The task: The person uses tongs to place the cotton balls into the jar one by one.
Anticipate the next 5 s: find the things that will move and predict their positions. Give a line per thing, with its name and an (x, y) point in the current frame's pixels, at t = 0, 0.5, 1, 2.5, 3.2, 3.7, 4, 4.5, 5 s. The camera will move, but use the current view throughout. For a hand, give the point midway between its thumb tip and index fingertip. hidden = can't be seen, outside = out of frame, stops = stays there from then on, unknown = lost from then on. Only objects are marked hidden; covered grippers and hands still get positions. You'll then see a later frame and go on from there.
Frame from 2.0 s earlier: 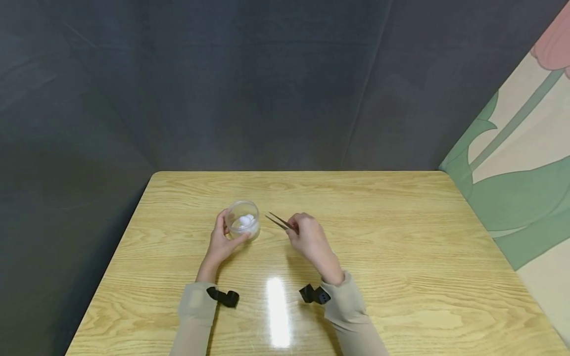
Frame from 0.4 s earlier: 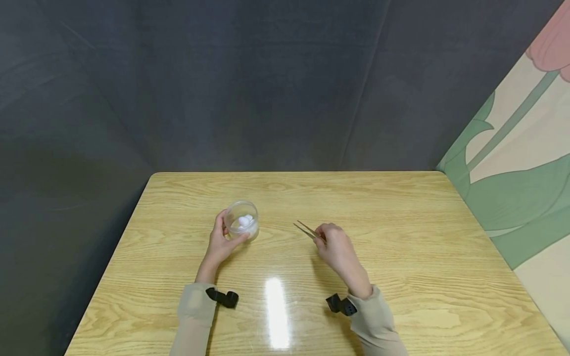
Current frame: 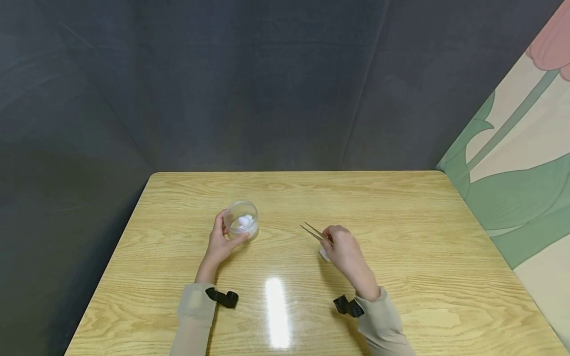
metal tweezers: (314, 232) (323, 239) (331, 247) (335, 257) (335, 248) (331, 241) (328, 240) (322, 234) (318, 231)
white cotton ball: (323, 253) (323, 253) (323, 253) (326, 253) (324, 243) (320, 236) (317, 234) (310, 228) (305, 225)
right hand: (328, 240) (335, 246) (345, 255) (351, 265) (349, 256) (346, 249) (342, 248) (336, 242) (331, 239)

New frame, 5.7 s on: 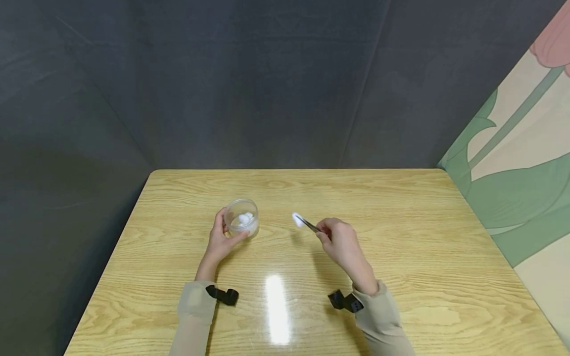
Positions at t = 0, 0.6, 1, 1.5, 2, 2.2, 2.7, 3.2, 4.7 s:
metal tweezers: (310, 225) (297, 222) (289, 220) (279, 216) (269, 214) (265, 214) (256, 214) (256, 214) (274, 212)
white cotton ball: (297, 220) (285, 216) (276, 215) (267, 212) (256, 211) (252, 210) (245, 211) (245, 219) hidden
right hand: (323, 233) (311, 228) (303, 227) (294, 223) (283, 222) (279, 221) (271, 220) (271, 220) (287, 219)

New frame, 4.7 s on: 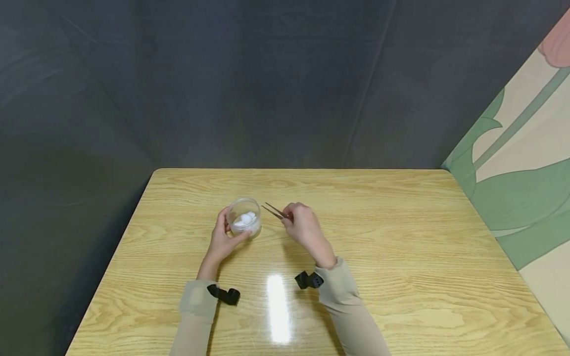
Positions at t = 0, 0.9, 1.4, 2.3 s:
metal tweezers: (276, 212) (291, 213) (305, 213) (329, 222)
right hand: (289, 219) (304, 219) (317, 220) (342, 230)

